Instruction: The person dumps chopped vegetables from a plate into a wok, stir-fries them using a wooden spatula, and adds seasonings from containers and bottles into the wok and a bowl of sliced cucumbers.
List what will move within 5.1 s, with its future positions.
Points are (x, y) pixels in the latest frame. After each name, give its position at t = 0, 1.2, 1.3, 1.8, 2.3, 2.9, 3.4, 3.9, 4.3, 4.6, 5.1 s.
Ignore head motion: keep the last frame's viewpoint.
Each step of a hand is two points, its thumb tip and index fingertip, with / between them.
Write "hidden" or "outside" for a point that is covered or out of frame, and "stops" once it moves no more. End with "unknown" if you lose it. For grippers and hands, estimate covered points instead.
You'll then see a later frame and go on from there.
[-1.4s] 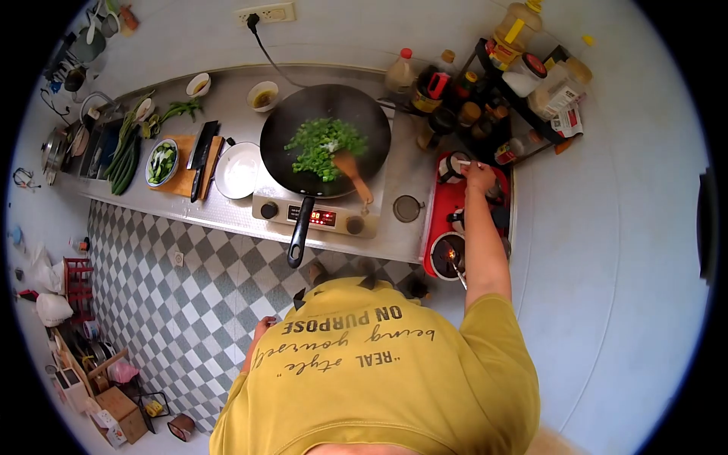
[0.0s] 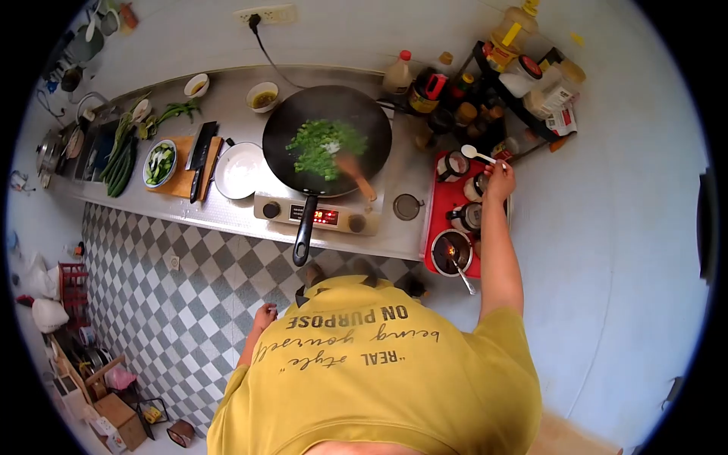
white square seasoning spoon: hidden hidden (478, 212) (477, 211) (478, 219) (494, 192) (352, 128) (498, 193) hidden hidden hidden
left hand: (274, 309)/(275, 305) (279, 295)/(281, 291) (278, 300)/(280, 295) (276, 306)/(277, 302) (275, 299)/(278, 295) (275, 297)/(277, 292) (273, 309)/(274, 305) (277, 309)/(277, 306) (279, 286)/(282, 282) (275, 302)/(277, 297) (279, 321)/(279, 318)
right hand: (498, 160)/(498, 159) (494, 196)/(495, 198) (495, 194)/(492, 194) (480, 212)/(483, 210) (485, 217)/(485, 214) (510, 199)/(510, 197) (374, 133)/(376, 128) (514, 191)/(515, 187) (472, 209)/(485, 189) (482, 196)/(491, 178) (462, 138)/(463, 135)

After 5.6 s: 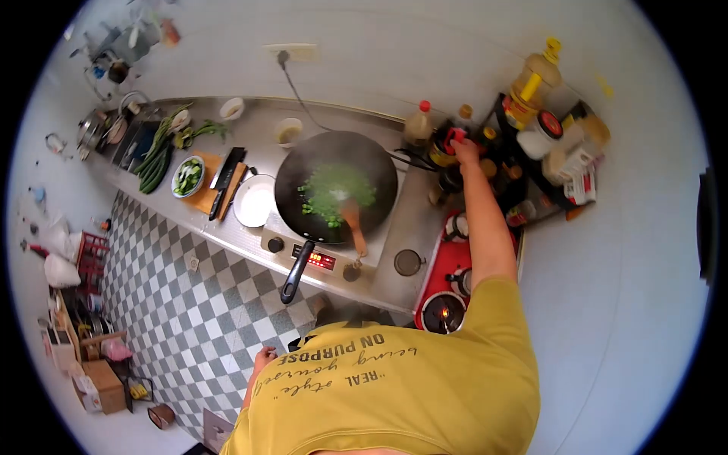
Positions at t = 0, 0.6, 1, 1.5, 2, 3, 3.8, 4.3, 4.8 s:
dark soy sauce bottle with red handle: (448, 141) (450, 123) (440, 120) (380, 234) (381, 225) (403, 225) (399, 226) (390, 244) (450, 150)
gold bottle cap: (465, 111) (464, 86) (452, 53) (326, 198) (268, 155) (242, 181) (272, 194) (301, 232) (441, 73)
left hand: (274, 354)/(274, 350) (238, 369)/(238, 365) (241, 206)/(244, 192) (347, 196)/(359, 173) (303, 145)/(294, 149) (277, 172)/(269, 156) (307, 189)/(307, 169) (332, 212)/(349, 195) (289, 179)/(293, 149)
right hand: (451, 139)/(456, 138) (451, 109)/(448, 110) (455, 97)/(451, 114) (379, 221)/(388, 237) (366, 213)/(382, 226) (371, 210)/(398, 215) (376, 209)/(399, 218) (376, 235)/(394, 245) (460, 125)/(462, 135)

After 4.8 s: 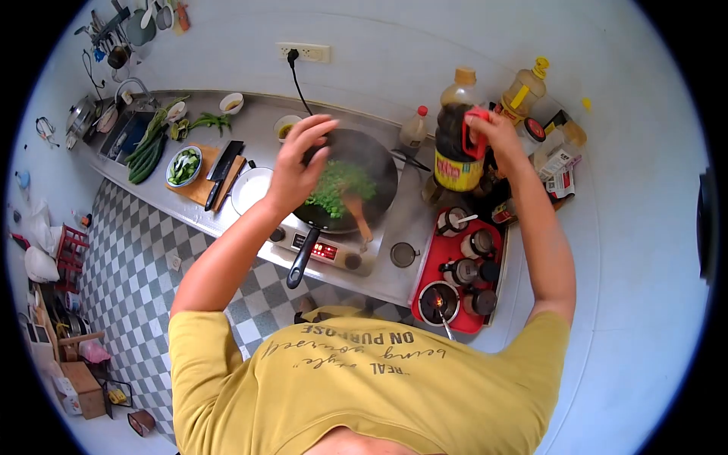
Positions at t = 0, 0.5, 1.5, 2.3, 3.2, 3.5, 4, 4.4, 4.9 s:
dark soy sauce bottle with red handle: (460, 140) (446, 125) (432, 144) stops
gold bottle cap: (465, 76) (456, 95) (457, 119) stops
wooden spatula: (358, 216) (358, 216) (358, 216) (349, 187) (336, 191) (329, 188) (336, 171) (354, 181) (372, 159)
left hand: (325, 153)/(335, 124) (168, 265)/(162, 249) (210, 320)/(205, 309) (225, 375)/(222, 367) (235, 361)/(233, 355) (230, 359)/(229, 352) (232, 362)/(231, 356) (241, 366)/(240, 361) (234, 361)/(233, 356)
right hand: (467, 121)/(468, 129) (450, 122)/(449, 120) (362, 222)/(373, 209) (364, 190)/(361, 184) (342, 194)/(341, 189) (336, 190)/(337, 186) (343, 173)/(343, 170) (365, 179)/(362, 174) (381, 160)/(371, 154)

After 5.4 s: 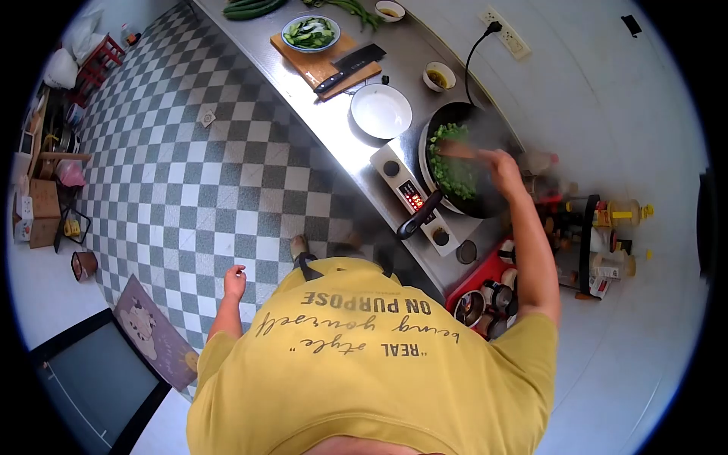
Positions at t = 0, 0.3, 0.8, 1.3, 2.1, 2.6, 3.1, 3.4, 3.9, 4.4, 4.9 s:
wooden spatula: (464, 151) (511, 194) (479, 142) (471, 186) (495, 193) (490, 168) (476, 159) (477, 173) (476, 154) (494, 170) (502, 178)
right hand: (492, 165)/(487, 157) (524, 199)/(521, 194) (489, 157)/(490, 152) (491, 197)/(488, 192) (513, 196)/(512, 190) (510, 175)/(507, 168) (500, 166)/(497, 158) (501, 179)/(496, 170) (495, 169)/(493, 158) (503, 173)/(504, 168) (517, 187)/(515, 181)

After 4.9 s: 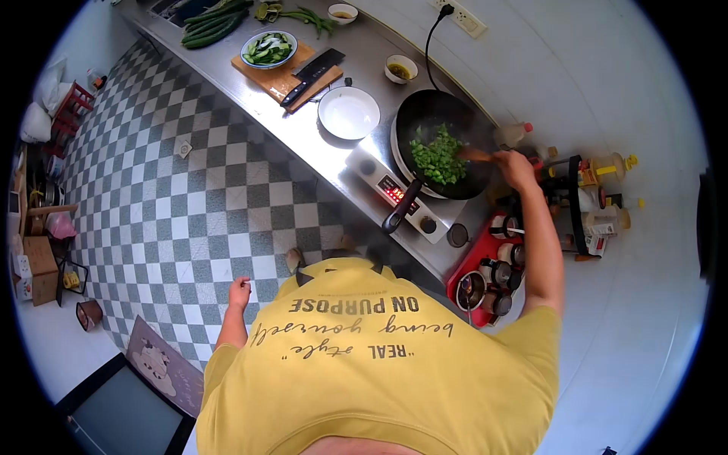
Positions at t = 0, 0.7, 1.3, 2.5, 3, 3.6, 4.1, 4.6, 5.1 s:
wooden spatula: (478, 156) (469, 161) (448, 151) (456, 184) stops
translucent bottle with red cap: (512, 135) (512, 135) (512, 135) (512, 135) (509, 136) (547, 128) (510, 189) (515, 201) (521, 183)
left hand: (247, 284)/(249, 280) (241, 285)/(242, 280) (229, 276)/(231, 271) (259, 261)/(261, 257) (257, 305)/(256, 300) (262, 266)/(262, 262) (251, 267)/(253, 262) (245, 274)/(247, 270) (248, 277)/(250, 272)
right hand: (494, 163)/(491, 157) (486, 169)/(482, 163) (469, 158)/(464, 151) (486, 190)/(491, 181) (515, 132)/(513, 133) (569, 124)/(562, 129) (516, 160)/(522, 171) (509, 163)/(516, 170) (516, 143)/(523, 151)

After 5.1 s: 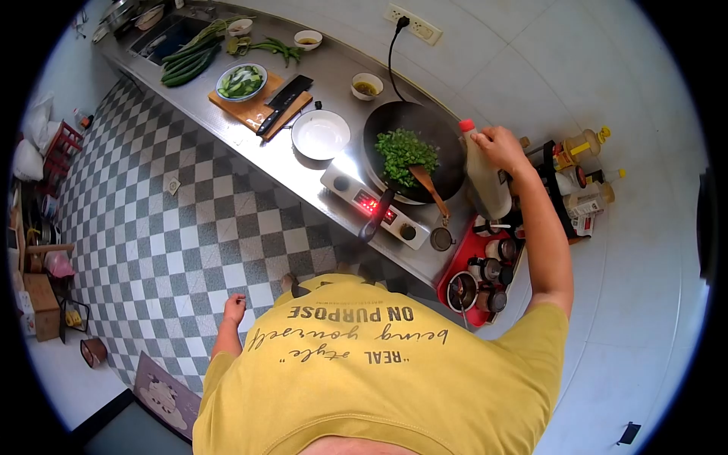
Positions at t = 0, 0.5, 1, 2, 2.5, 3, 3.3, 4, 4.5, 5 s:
translucent bottle with red cap: (486, 174) (488, 180) (493, 173) (482, 165) (487, 158) (496, 170) (485, 176) stops
right hand: (475, 136)/(485, 143) (472, 139)/(481, 144) (475, 134)/(484, 138) (457, 124)/(467, 126) (463, 118)/(474, 121) (476, 130)/(487, 134) (464, 137)/(474, 139) (466, 137)/(477, 140) (466, 143)/(475, 145) (461, 140)/(471, 142)

